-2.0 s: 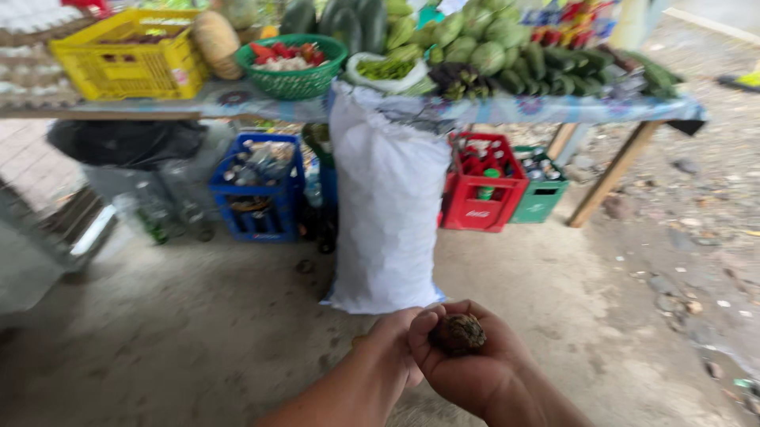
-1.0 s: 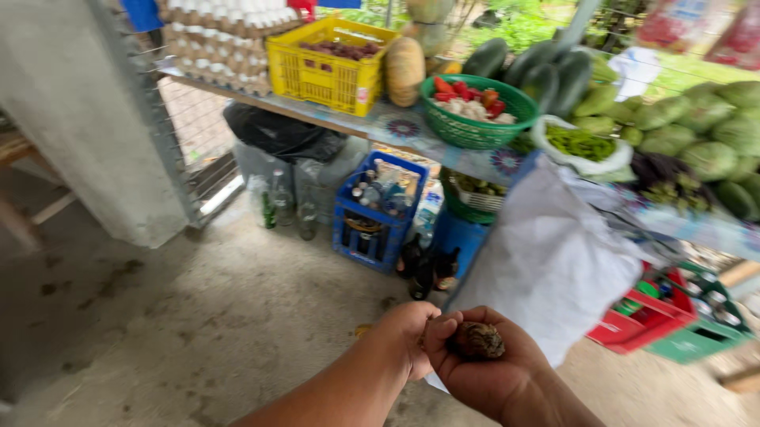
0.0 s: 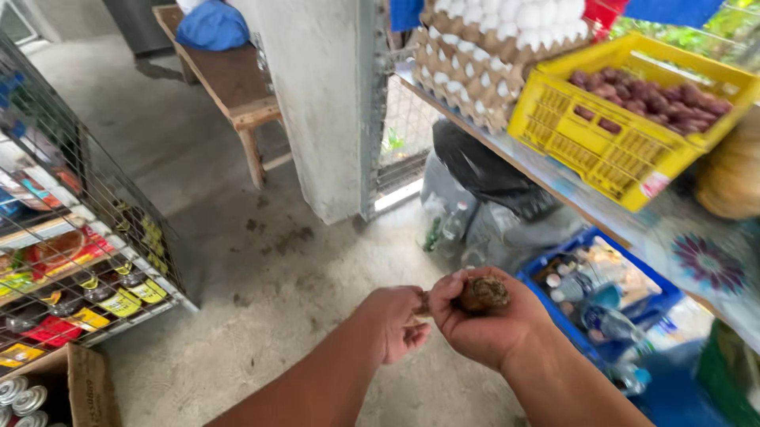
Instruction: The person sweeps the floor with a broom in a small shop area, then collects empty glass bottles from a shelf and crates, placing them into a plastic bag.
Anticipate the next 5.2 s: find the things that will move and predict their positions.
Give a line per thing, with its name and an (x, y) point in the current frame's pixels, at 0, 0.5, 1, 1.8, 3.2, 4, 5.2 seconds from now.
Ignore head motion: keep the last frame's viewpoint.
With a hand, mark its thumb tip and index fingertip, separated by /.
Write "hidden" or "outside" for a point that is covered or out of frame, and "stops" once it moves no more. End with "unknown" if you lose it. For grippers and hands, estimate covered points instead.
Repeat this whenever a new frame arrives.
straw broom: (430, 304) (361, 203) (291, 154) (214, 61) (237, 62) (252, 71) (253, 73)
left hand: (417, 299)/(422, 295) (339, 188)/(337, 196) (289, 150)/(290, 157) (222, 59)/(223, 64) (245, 52)/(247, 46) (252, 56)/(256, 52) (248, 48)/(251, 52)
right hand: (471, 268)/(473, 273) (403, 162)/(401, 161) (315, 120)/(309, 116) (232, 43)/(226, 40) (267, 52)/(263, 45) (279, 64)/(275, 61) (279, 71)/(277, 65)

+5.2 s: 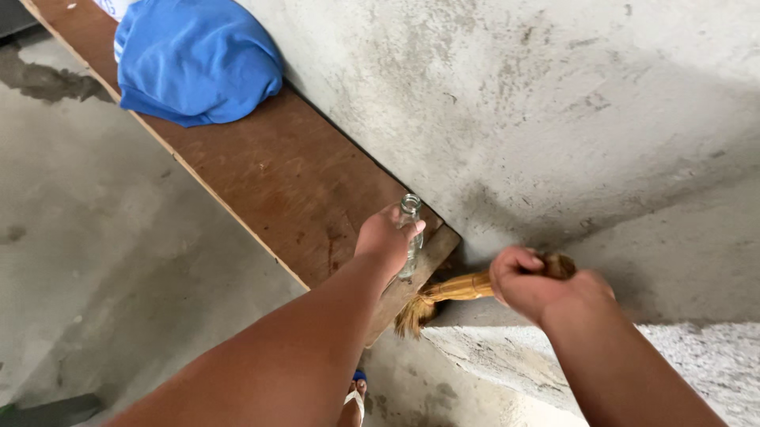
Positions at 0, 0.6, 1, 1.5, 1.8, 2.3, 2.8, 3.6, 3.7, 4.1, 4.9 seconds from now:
straw broom: (461, 288) (485, 282) (517, 303) (533, 331) (521, 314) (552, 332) (552, 332) (561, 274) (572, 271) (550, 274) (549, 369)
clear glass soda bottle: (410, 237) (449, 251) (517, 302) (527, 324) (495, 322) (510, 317) (595, 391) outside outside outside outside
left hand: (424, 225)/(410, 213) (466, 240)/(448, 219) (533, 286)/(513, 262) (544, 310)/(520, 275) (510, 306)/(493, 274) (530, 305)/(510, 270) (638, 393)/(616, 340) (653, 215)/(635, 197) (666, 205)/(655, 178) (635, 212)/(605, 196) (610, 345)/(579, 343)
right hand: (549, 278)/(535, 262) (575, 273)/(558, 253) (535, 308)/(521, 305) (567, 285)/(546, 302) (612, 253)/(589, 259) (534, 313)/(529, 308) (552, 374)/(566, 348) (658, 424)/(652, 396) outside/(662, 396) (675, 426)/(678, 385) outside

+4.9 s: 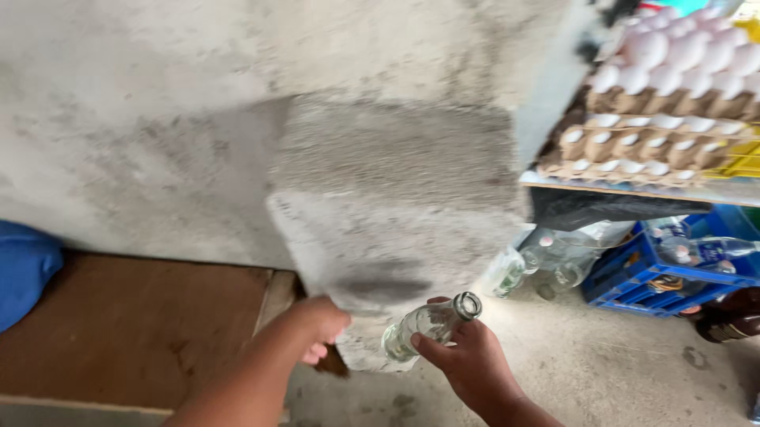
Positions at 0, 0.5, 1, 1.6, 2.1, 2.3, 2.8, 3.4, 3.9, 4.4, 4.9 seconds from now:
clear glass soda bottle: (427, 326) (688, 372) outside outside outside outside outside (693, 306) outside outside outside
left hand: (350, 321)/(342, 329) (631, 392)/(614, 337) outside outside outside outside (729, 330)/(693, 305) (691, 322)/(676, 298) outside stops
right hand: (418, 339)/(428, 312) (686, 384)/(684, 364) outside outside outside outside outside (697, 305)/(690, 300) outside outside outside

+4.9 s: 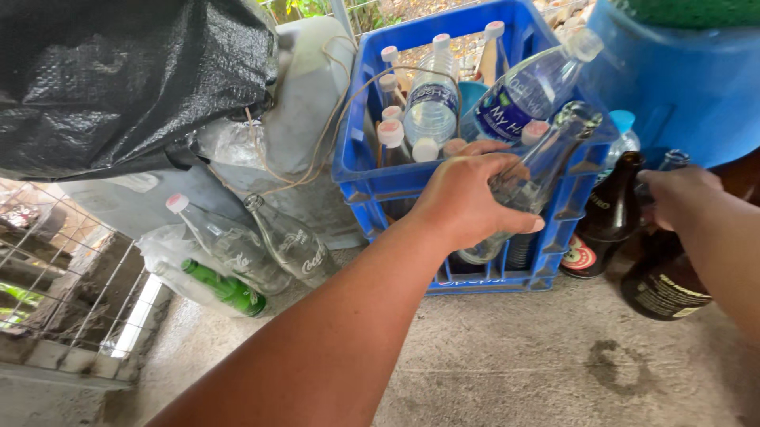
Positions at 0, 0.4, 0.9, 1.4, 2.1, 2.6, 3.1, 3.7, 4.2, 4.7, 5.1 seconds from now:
clear glass soda bottle: (525, 185) (523, 192) (512, 192) (446, 339) (193, 307) (216, 312) (216, 341) (179, 333) (210, 315) (225, 310) (234, 312)
clear glass soda bottle: (653, 190) (667, 173) outside (375, 315) (78, 359) (103, 376) (95, 382) (111, 354) (143, 327) (146, 319) (165, 311)
clear plastic bag with green bottle: (204, 278) (204, 278) (204, 278) (204, 278) (204, 278) (204, 278) (204, 278) (204, 278) (228, 257) (222, 243) (219, 240)
left hand: (534, 229)/(518, 173) (533, 235)/(520, 170) (524, 233)/(521, 175) (433, 401)/(462, 322) (192, 327)/(208, 284) (209, 298)/(233, 281) (216, 366)/(250, 295) (169, 301)/(218, 280) (150, 246)/(122, 216) (168, 226)/(150, 219) (166, 225)/(148, 204)
right hand: (635, 168)/(649, 177) (681, 136)/(692, 134) outside (455, 233)/(459, 232) (197, 342)/(224, 288) (194, 335)/(214, 280) (169, 315)/(178, 281) (128, 286)/(142, 258) (178, 282)/(190, 267) (197, 282)/(210, 259) (208, 283)/(217, 262)

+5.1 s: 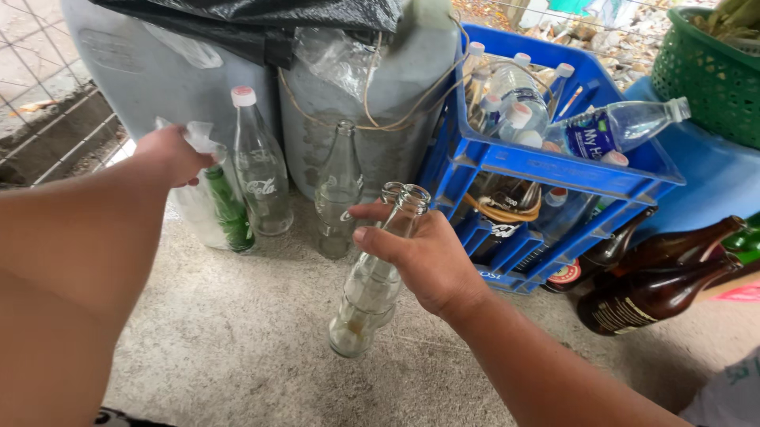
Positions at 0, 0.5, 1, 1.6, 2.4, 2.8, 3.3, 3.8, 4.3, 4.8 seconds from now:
clear glass soda bottle: (375, 275) (383, 284) (392, 286) (592, 283) hidden hidden hidden hidden outside outside
clear glass soda bottle: (379, 257) (383, 268) (392, 276) (689, 248) hidden hidden hidden hidden outside outside
clear plastic bag with green bottle: (217, 197) (217, 203) (248, 283) (421, 297) hidden hidden hidden hidden outside outside
left hand: (207, 165)/(188, 135) (196, 153)/(192, 154) (200, 201)/(213, 201) (441, 209)/(448, 221) unknown
right hand: (362, 238)/(353, 218) (375, 242)/(366, 223) (391, 244)/(389, 242) (676, 206)/(649, 179) unknown

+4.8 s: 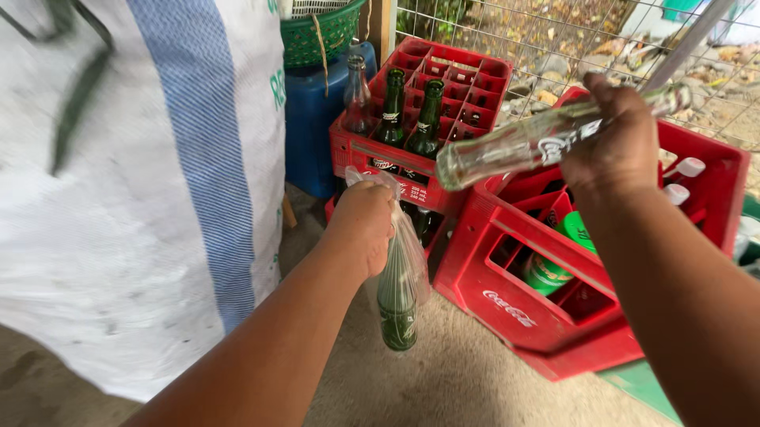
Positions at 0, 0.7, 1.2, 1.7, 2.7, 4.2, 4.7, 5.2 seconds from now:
clear glass soda bottle: (546, 142) (485, 118) (468, 124) stops
clear glass soda bottle: (544, 130) (487, 104) (479, 104) (479, 104) hidden hidden hidden hidden
clear plastic bag with green bottle: (399, 279) (397, 278) (391, 283) (384, 309) (395, 301) (394, 290) (393, 292) (391, 284)
left hand: (388, 193)/(390, 199) (394, 193)/(397, 197) (395, 205)/(399, 212) (414, 264)/(408, 268) (381, 262)/(380, 262) (385, 253)/(397, 220) (385, 255)/(394, 238) (389, 250)/(399, 224)
right hand: (605, 90)/(589, 79) (474, 93)/(476, 90) (471, 174)/(468, 161) (408, 260)/(412, 267) (450, 268)/(452, 272) (418, 273)/(412, 264) (430, 278)/(416, 259) (413, 281)/(420, 231)

